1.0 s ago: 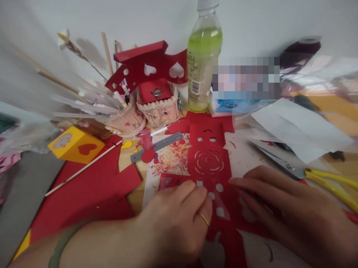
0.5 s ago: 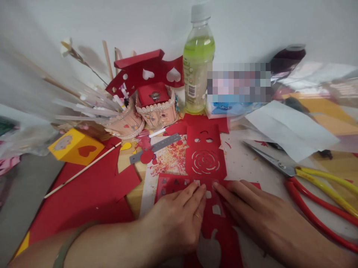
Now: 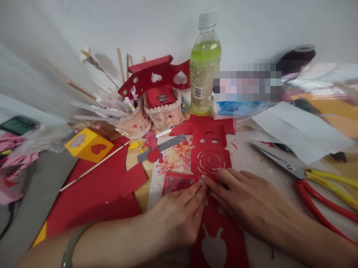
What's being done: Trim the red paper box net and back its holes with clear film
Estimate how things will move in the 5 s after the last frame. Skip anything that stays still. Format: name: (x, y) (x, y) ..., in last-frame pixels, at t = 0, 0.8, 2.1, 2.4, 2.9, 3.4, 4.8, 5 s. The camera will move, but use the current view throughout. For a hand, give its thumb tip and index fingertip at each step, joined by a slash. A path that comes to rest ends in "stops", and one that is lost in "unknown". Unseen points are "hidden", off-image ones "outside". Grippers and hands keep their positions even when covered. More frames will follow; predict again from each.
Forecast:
small clear film square: (211, 194) (210, 193) (207, 195) (204, 196) stops
left hand: (203, 210)/(208, 195) (199, 209)/(205, 198) (179, 199)/(198, 216) (174, 193)/(193, 214) (174, 191)/(191, 211) (173, 191)/(190, 212) stops
right hand: (221, 192)/(207, 185) (222, 190)/(208, 185) (211, 201)/(207, 210) (205, 205)/(200, 211) (203, 202)/(196, 208) (202, 201)/(199, 208) (203, 201)/(201, 208) (201, 204)/(199, 209)

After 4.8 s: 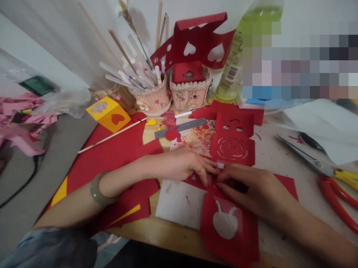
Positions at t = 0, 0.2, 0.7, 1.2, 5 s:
red paper box net with cut-outs: (229, 180) (230, 180) (229, 180) (234, 177) (236, 207)
small clear film square: (222, 177) (222, 177) (222, 177) (230, 176) (236, 207)
left hand: (191, 169)/(208, 190) (190, 169)/(207, 191) (191, 169)/(207, 191) (201, 167)/(222, 178) (196, 107)/(207, 96)
right hand: (222, 181)/(219, 188) (221, 184)/(218, 188) (220, 187)/(215, 185) (236, 170)/(240, 181) outside

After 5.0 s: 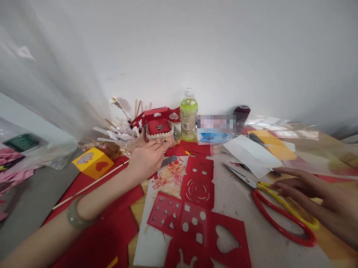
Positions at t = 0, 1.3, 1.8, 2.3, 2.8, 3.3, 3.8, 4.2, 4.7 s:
red and yellow handled scissors: (253, 183) (294, 207) (294, 202) (295, 196) (296, 171) (283, 191) (273, 206) (253, 189) (253, 183)
small clear film square: hidden hidden (225, 175) (218, 176) (220, 182) (206, 176) (201, 172) (205, 198) (205, 198)
long clear film sheet: (291, 158) (307, 176) (296, 161) stops
left hand: (163, 151)/(170, 143) (257, 194)/(261, 194) (222, 173)/(224, 177) (211, 190)/(218, 176) (223, 212)/(222, 168) (206, 174)/(207, 160) (197, 168)/(199, 164) (198, 194)/(208, 191) (193, 205)/(206, 203)
right hand: (285, 192)/(275, 178) (319, 237)/(312, 221) unknown

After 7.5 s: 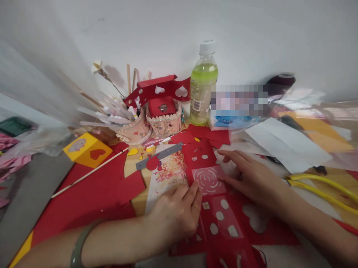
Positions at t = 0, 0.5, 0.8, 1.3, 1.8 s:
left hand: (195, 202)/(200, 191) (195, 203)/(200, 191) (195, 202)/(200, 192) (189, 199)/(195, 191) (188, 203)/(195, 190)
right hand: (222, 172)/(216, 153) (222, 172)/(215, 160) (222, 173)/(217, 162) stops

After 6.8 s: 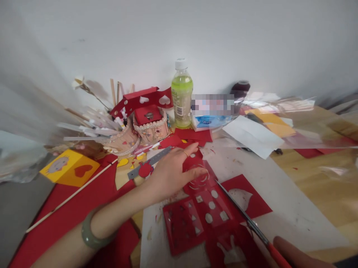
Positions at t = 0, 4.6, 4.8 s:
small clear film square: (202, 179) (221, 167) (219, 166)
left hand: (202, 169)/(200, 149) (232, 162)/(221, 161) (223, 159)/(218, 160)

